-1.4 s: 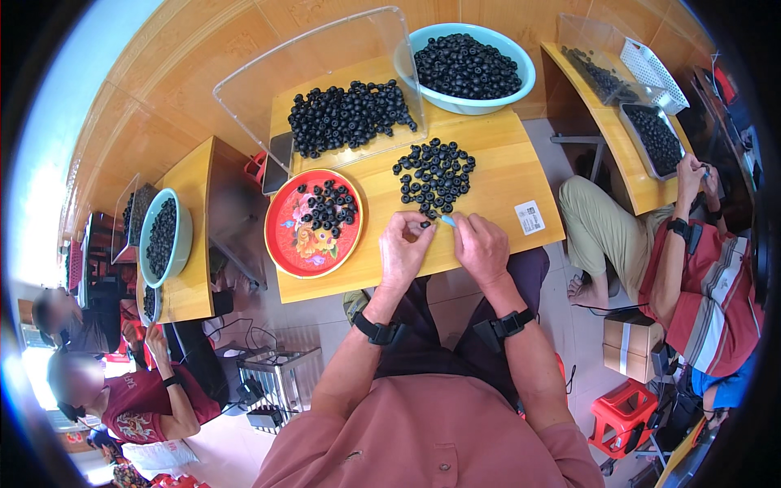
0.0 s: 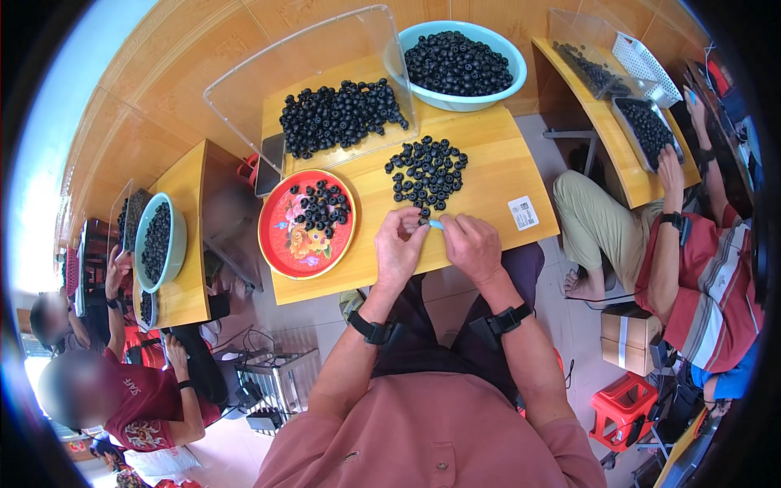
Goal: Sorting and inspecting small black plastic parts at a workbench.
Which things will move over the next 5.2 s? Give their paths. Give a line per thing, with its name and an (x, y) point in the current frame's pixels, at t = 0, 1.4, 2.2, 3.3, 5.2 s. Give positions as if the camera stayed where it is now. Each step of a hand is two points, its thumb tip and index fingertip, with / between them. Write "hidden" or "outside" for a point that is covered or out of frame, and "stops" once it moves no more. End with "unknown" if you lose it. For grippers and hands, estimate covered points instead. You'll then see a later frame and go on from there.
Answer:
small black plastic ring: hidden (400, 199) (420, 220) stops
left hand: (425, 226)/(417, 211) (401, 204)/(396, 193) (423, 225)/(417, 209) (423, 224)/(412, 213) (427, 227)/(420, 213)

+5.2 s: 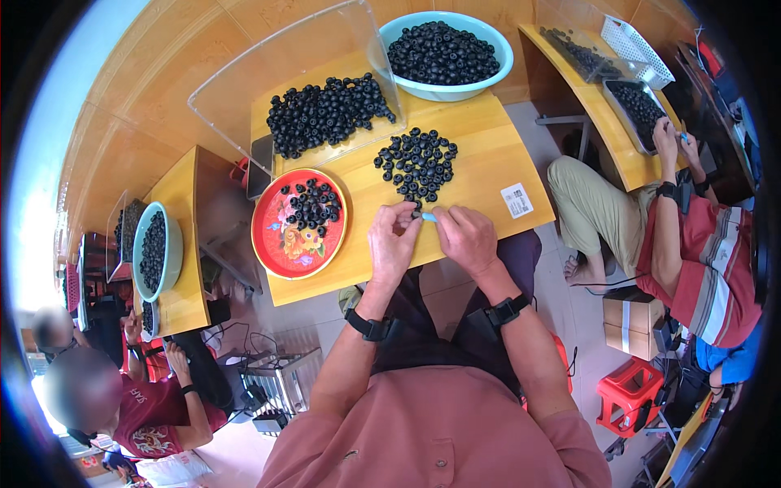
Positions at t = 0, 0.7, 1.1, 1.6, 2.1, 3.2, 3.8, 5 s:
small black plastic ring: (416, 215) (368, 220) hidden hidden hidden hidden hidden hidden
left hand: (420, 220)/(411, 206) (369, 222)/(363, 214) (404, 217)/(406, 205) (415, 214)/(410, 203) (408, 216)/(401, 209) (410, 217)/(401, 209) (411, 219)/(402, 205) (413, 218)/(409, 213)

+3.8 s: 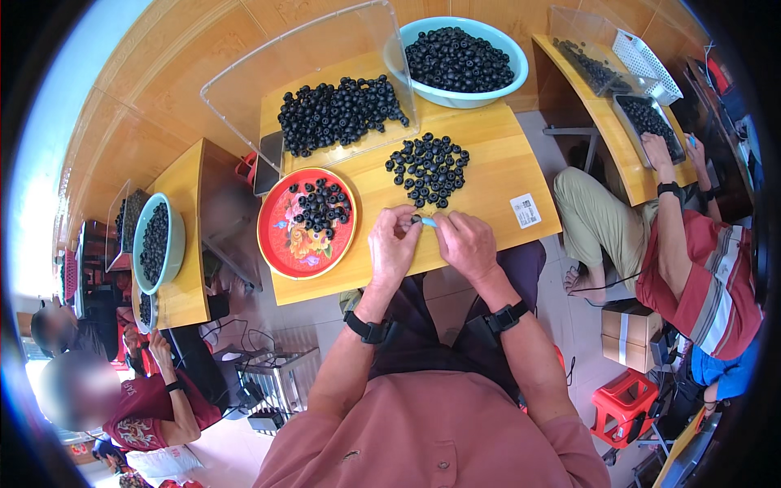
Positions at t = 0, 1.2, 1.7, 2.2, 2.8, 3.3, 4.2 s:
small blue-handled knife: (428, 222) (439, 215) (434, 214) (429, 222) (429, 222) (437, 212) (442, 211)
small black plastic ring: hidden hidden (408, 217) (413, 218) (416, 218) (357, 216) hidden
left hand: (419, 224)/(411, 209) (421, 222)/(418, 217) (415, 221)/(407, 210) (416, 221)/(408, 211) (419, 223)/(409, 212) (359, 221)/(354, 214) (415, 217)/(413, 205)

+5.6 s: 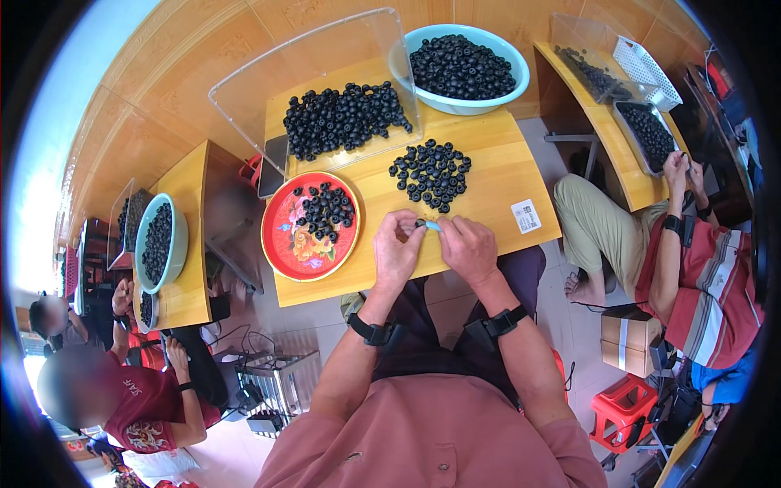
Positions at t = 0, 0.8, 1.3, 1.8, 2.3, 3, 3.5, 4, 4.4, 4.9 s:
small black plastic ring: hidden hidden hidden hidden (414, 195) (413, 219) stops
left hand: (423, 227)/(412, 215) (370, 228)/(368, 223) (415, 205)/(413, 190) (415, 213)/(411, 201) (418, 205)/(410, 190) (420, 221)/(413, 214) stops

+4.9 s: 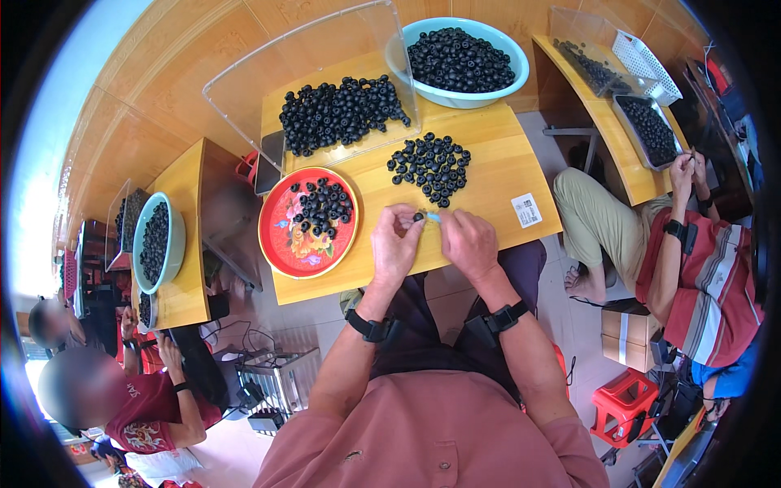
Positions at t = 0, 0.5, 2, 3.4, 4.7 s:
left hand: (422, 221)/(411, 208) (419, 222)/(413, 213) (418, 217)/(416, 205) (425, 219)/(413, 206) (390, 167)/(385, 157)

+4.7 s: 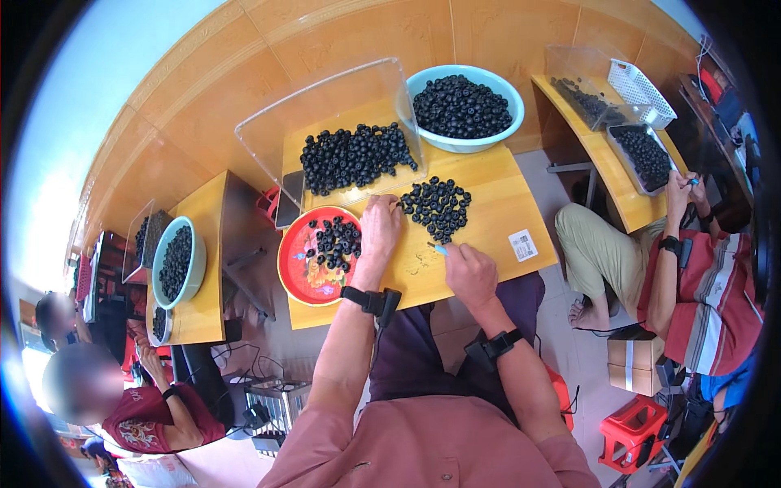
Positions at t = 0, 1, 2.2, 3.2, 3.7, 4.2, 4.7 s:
small black plastic ring: (398, 204) (425, 248) (427, 251) hidden hidden hidden hidden
left hand: (399, 207)/(395, 198) (428, 252)/(421, 239) (430, 255)/(422, 239) (426, 252)/(421, 246) (426, 252)/(416, 246) (424, 254)/(421, 243) (429, 255)/(423, 242)

